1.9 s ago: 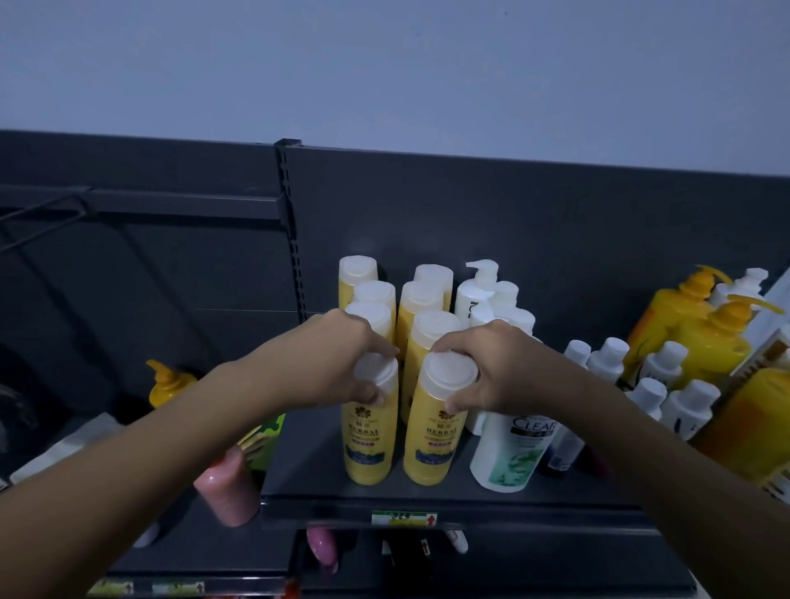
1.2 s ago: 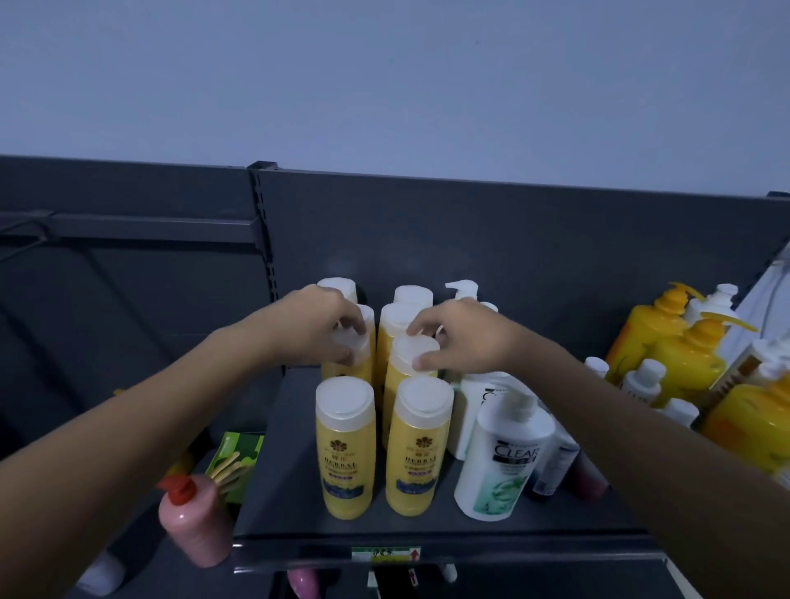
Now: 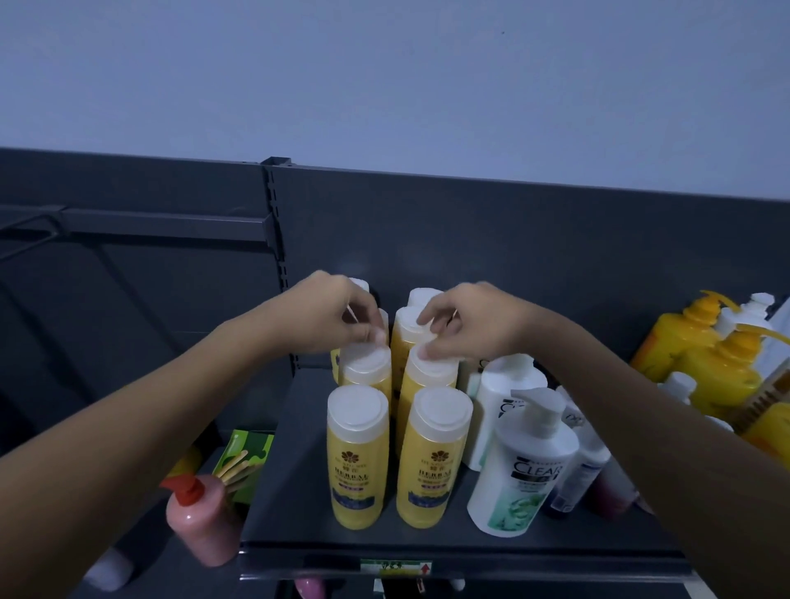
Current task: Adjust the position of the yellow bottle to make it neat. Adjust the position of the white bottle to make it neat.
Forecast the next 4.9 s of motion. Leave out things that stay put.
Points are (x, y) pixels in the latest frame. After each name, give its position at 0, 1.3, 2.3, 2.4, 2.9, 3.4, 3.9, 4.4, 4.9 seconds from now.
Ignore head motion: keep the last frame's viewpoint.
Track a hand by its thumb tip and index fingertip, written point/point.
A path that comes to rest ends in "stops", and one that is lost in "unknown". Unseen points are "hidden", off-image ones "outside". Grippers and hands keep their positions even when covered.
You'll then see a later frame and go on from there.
yellow shampoo bottle with white cap: (410, 327) (427, 329) stops
yellow shampoo bottle with white cap: (358, 288) (358, 288) (347, 304) (349, 304) (374, 295) (382, 298) (376, 298) stops
white Clear pump bottle: (522, 469) (522, 469) (522, 469) (522, 469) (522, 469) (522, 469) (522, 469) (505, 473) (499, 468)
white Clear pump bottle: (500, 398) (500, 398) (500, 398) (500, 398) (500, 398) (500, 398) (500, 398) (523, 391) (550, 383)
left hand: (382, 334)/(381, 333) (383, 327)/(388, 313) (356, 296)/(357, 277) (357, 297)/(358, 274) (372, 298)/(395, 285) (375, 301)/(395, 285) (431, 285)/(434, 272) (571, 423)/(561, 384) (564, 407)/(572, 395)
right hand: (419, 350)/(419, 320) (432, 334)/(421, 301) (411, 303)/(415, 286) (411, 306)/(414, 286) (418, 305)/(407, 288) (417, 306)/(407, 290) (488, 283)/(483, 266) (587, 397)/(568, 366) (535, 409)/(553, 379)

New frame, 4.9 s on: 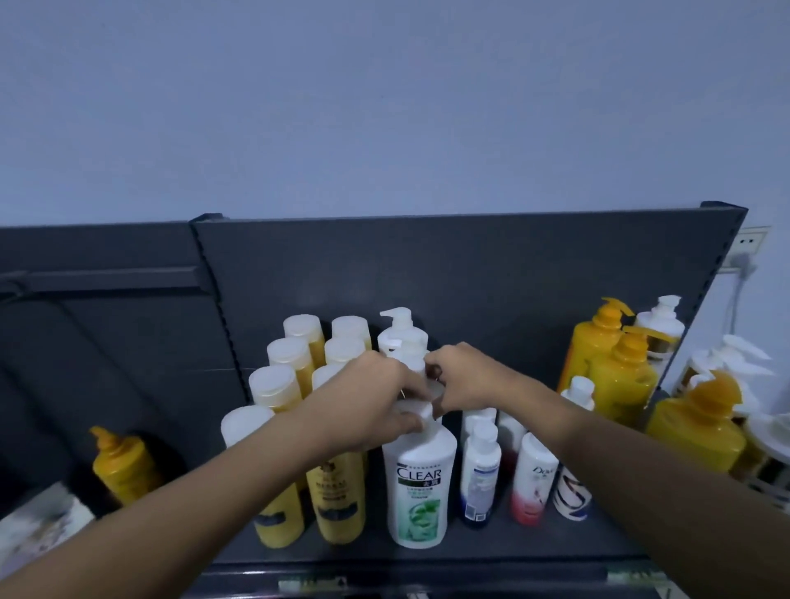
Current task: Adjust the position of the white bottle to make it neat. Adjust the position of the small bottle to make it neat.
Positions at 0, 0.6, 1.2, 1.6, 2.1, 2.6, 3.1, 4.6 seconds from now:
left hand: (426, 412)/(437, 401) (412, 331)/(411, 326) (399, 325)/(412, 311) (403, 323)/(415, 316) (403, 324)/(418, 316) (438, 300)/(439, 289) (500, 443)/(502, 414) (514, 442)/(486, 433)
right hand: (430, 419)/(442, 390) (441, 391)/(432, 357) (410, 354)/(414, 345) (410, 354)/(416, 349) (412, 353)/(418, 351) (499, 355)/(498, 336) (546, 447)/(526, 417) (544, 440)/(527, 420)

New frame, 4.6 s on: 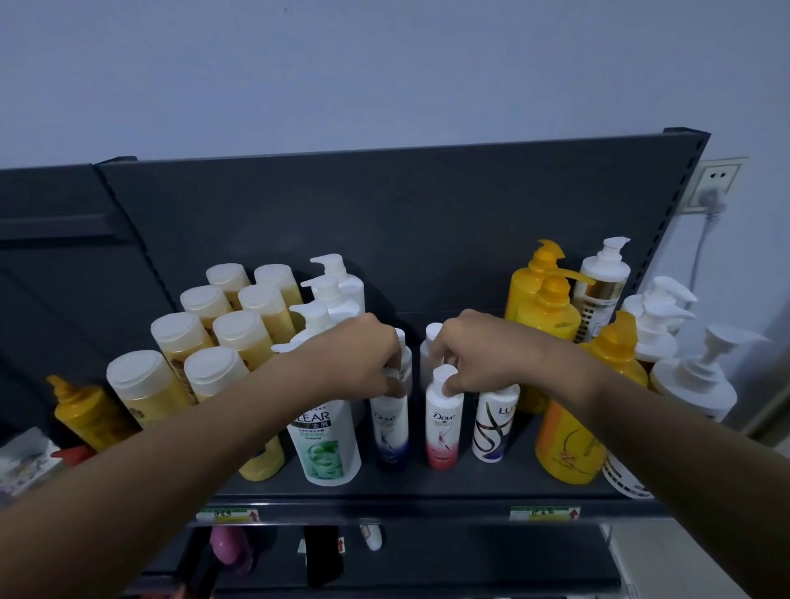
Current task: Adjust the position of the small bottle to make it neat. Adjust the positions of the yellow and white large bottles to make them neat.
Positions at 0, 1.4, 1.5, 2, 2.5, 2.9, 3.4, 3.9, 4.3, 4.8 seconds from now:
large yellow pump bottle: (578, 426) (578, 426) (578, 426) (578, 426) (578, 426) (578, 426) (578, 426) (578, 426) (590, 412) (594, 413)
large white and gold pump bottle: (685, 395) (685, 395) (685, 395) (685, 395) (685, 395) (685, 395) (685, 395) (685, 395) (685, 395) (672, 429)
left hand: (408, 387)/(387, 378) (388, 343)/(403, 324) (388, 343)/(403, 324) (458, 320)/(462, 305) (494, 339)/(497, 338) (491, 347)/(493, 347) (490, 351)/(496, 347) (497, 317)/(497, 314) (630, 393)/(605, 326) (647, 375)/(617, 352)
right hand: (440, 384)/(430, 366) (434, 339)/(446, 332) (435, 339)/(448, 333) (497, 365)/(503, 344) (499, 374)/(506, 361) (496, 377)/(501, 363) (495, 383)/(501, 367) (547, 314)/(553, 291) (697, 349)/(688, 313) (700, 394)/(691, 349)

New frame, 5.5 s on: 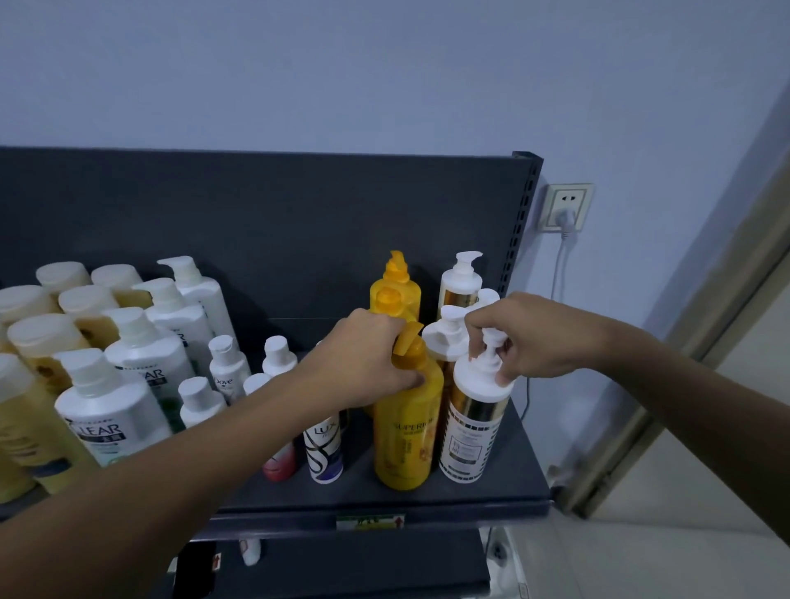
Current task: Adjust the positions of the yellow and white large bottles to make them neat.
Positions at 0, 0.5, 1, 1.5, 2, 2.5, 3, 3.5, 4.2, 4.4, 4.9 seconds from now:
large yellow pump bottle: (389, 305) (389, 305) (389, 305) (387, 321) (388, 320) (387, 322) (387, 322) (392, 321) (395, 319) (394, 320) (393, 328)
large white and gold pump bottle: (444, 346) (444, 346) (444, 346) (448, 348) (447, 348) (447, 348) (447, 348) (450, 349) (460, 348) (459, 349) (469, 346)
large white and gold pump bottle: (485, 300) (485, 300) (485, 300) (485, 300) (485, 300) (478, 312) (465, 305) stops
left hand: (427, 373)/(400, 359) (415, 374)/(385, 360) (377, 322)/(372, 298) (407, 318)/(389, 297) (404, 322)/(384, 302) (403, 322)/(380, 310) (402, 321)/(379, 309) (410, 320)/(387, 308) (408, 321)/(391, 305) (404, 325)/(390, 307) (396, 284)/(387, 258)
right hand: (497, 381)/(481, 355) (497, 379)/(478, 354) (458, 294)/(456, 281) (440, 333)/(454, 324) (469, 281)/(467, 270) (474, 307)/(468, 292) (445, 277)/(452, 269) (456, 329)/(472, 326) (466, 332)/(478, 322) (458, 331)/(477, 320) (458, 261)/(465, 250)

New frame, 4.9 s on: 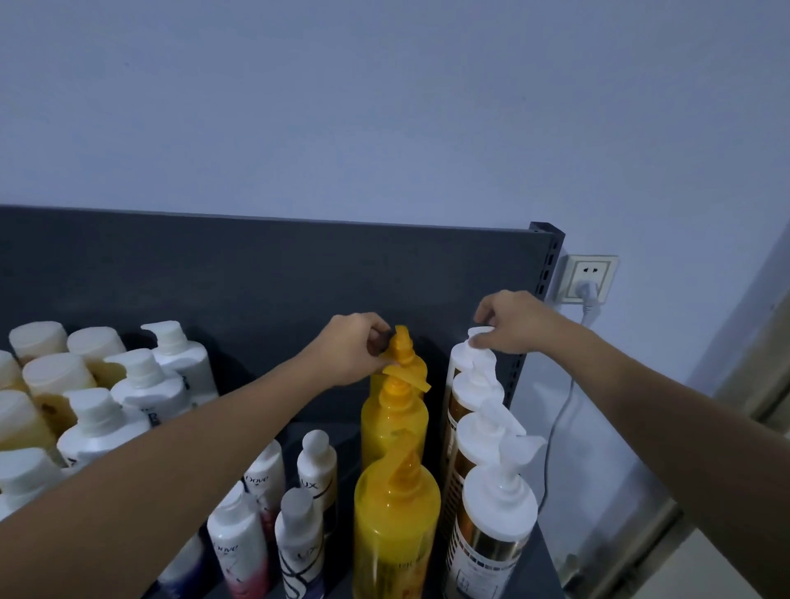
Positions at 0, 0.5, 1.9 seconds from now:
left hand: (399, 366)/(391, 332) (412, 369)/(392, 356) (379, 356)/(370, 327)
right hand: (470, 341)/(477, 326) (466, 345)/(464, 336) (465, 349)/(491, 349)

